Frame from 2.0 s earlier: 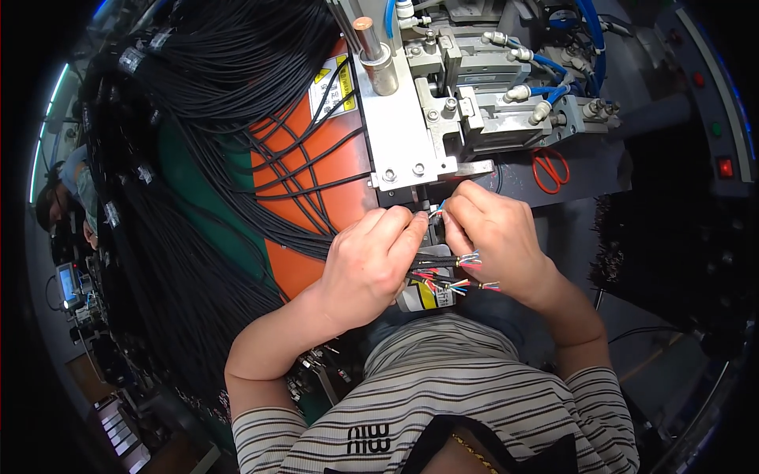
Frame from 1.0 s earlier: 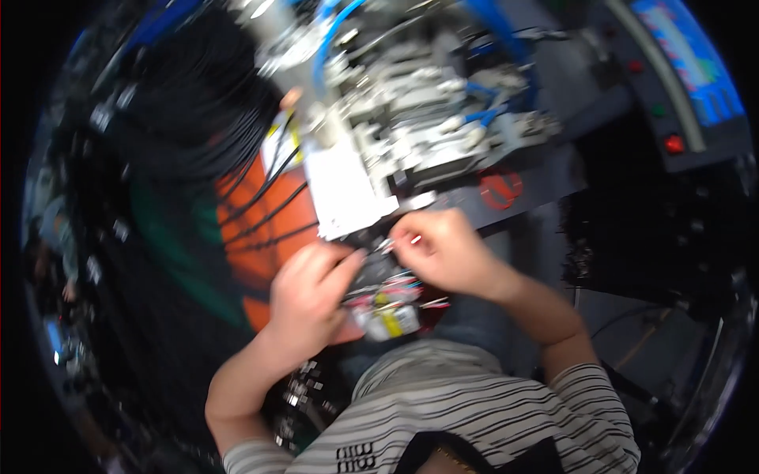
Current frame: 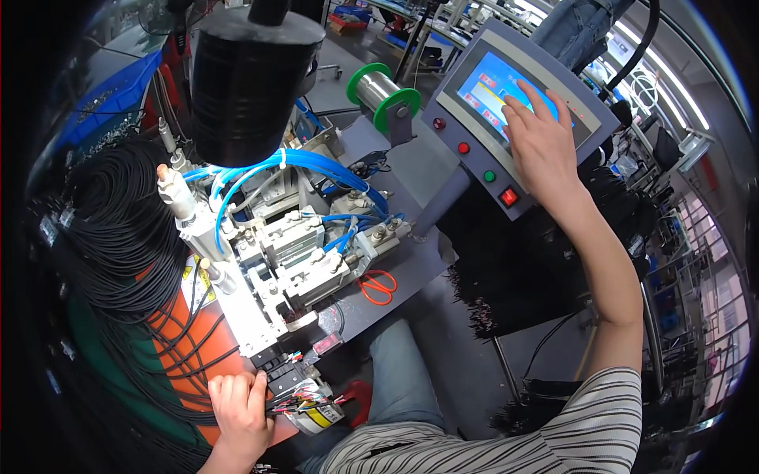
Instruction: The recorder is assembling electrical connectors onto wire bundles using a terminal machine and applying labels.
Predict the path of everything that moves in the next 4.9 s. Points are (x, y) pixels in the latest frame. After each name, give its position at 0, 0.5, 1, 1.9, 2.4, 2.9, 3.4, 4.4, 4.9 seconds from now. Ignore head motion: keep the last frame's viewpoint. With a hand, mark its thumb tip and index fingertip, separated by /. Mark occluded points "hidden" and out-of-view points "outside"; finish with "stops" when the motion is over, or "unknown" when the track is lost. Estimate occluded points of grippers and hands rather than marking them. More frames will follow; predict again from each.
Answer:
black cable with colored wire ends: hidden hidden (240, 392) (255, 386) (251, 382) (255, 377) (258, 374) (261, 364) (260, 363)
left hand: (260, 401)/(261, 376) (282, 393)/(273, 378) (244, 406)/(235, 390) (256, 394)/(252, 388) (254, 388)/(248, 384) (256, 383)/(257, 380) (260, 387)/(259, 380) (262, 382)/(262, 363) (262, 380)/(262, 362)
right hand: (506, 126)/(509, 108) (377, 299)/(371, 286) (245, 393)/(239, 388) (256, 389)/(252, 383) (256, 380)/(249, 377) (262, 375)/(255, 375) (262, 372)/(260, 371) (269, 361)/(265, 356) (268, 361)/(265, 357)

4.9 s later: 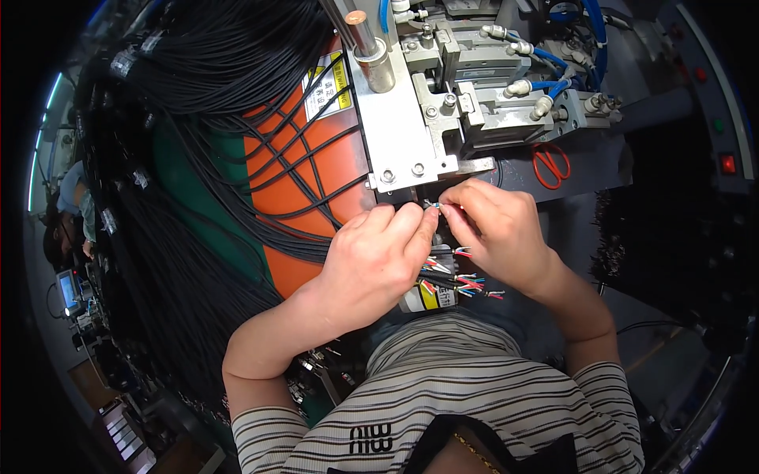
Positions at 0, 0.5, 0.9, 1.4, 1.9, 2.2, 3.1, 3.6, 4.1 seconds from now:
black cable with colored wire ends: (427, 209) (400, 235) hidden hidden hidden hidden hidden hidden hidden
black cable with colored wire ends: hidden hidden (397, 274) (436, 265) (416, 254) (421, 251) (432, 222) (449, 212) (451, 209)
left hand: (413, 255)/(434, 208) (369, 271)/(385, 236) (368, 288)/(369, 250) (403, 303)/(419, 260) (419, 280)/(417, 268) (415, 272)/(409, 262) (394, 269)/(425, 221) (416, 252)/(450, 215) (425, 260)/(455, 211)
right hand: (448, 210)/(448, 198) (438, 228)/(443, 225) (428, 275)/(414, 252) (457, 260)/(443, 249) (431, 278)/(429, 239) (443, 247)/(426, 236) (457, 219)/(458, 217) (470, 211)/(471, 207) (472, 208)/(474, 205)

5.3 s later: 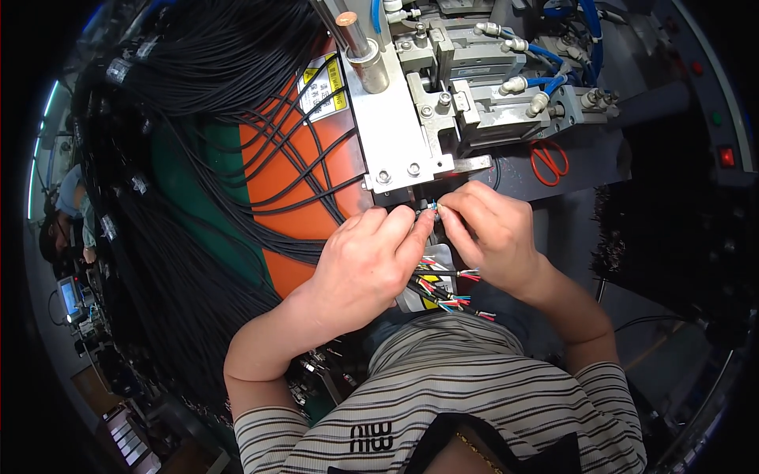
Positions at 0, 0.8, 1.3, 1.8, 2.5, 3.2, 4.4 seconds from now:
black cable with colored wire ends: (426, 210) (406, 233) (439, 227) hidden hidden hidden hidden
black cable with colored wire ends: hidden hidden hidden hidden (471, 266) (453, 248) (443, 209)
left hand: (404, 254)/(426, 214) (390, 279)/(412, 235) (385, 280)/(418, 233) (493, 333)/(578, 283) (447, 298)/(462, 265) (439, 279)/(450, 252) (411, 265)/(439, 211)
right hand: (446, 211)/(448, 205) (428, 229)/(424, 218) (485, 216)/(490, 215) (557, 373)/(565, 339) (489, 268)/(474, 257) (476, 244)/(452, 234) (468, 213)/(471, 211)

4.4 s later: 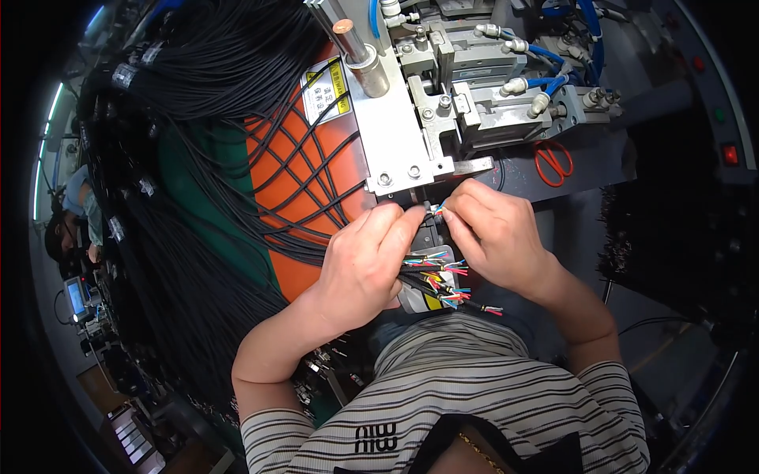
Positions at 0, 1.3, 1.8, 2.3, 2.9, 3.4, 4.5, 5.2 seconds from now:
black cable with colored wire ends: hidden (398, 274) (387, 266) (412, 266) (418, 262) (408, 257) (421, 229) hidden
left hand: (398, 265)/(422, 214) (351, 252)/(358, 227) (388, 284)/(380, 266) (407, 287)/(407, 273) (412, 279)/(414, 280) (400, 278)/(401, 282) (406, 267)/(425, 230) (354, 254)/(360, 232)
right hand: (452, 215)/(454, 214) (426, 285)/(399, 265) (420, 259)/(399, 248) (428, 285)/(410, 248) (445, 261)/(420, 253) (427, 257)/(411, 250) (443, 229)/(447, 225) (427, 285)/(399, 252)

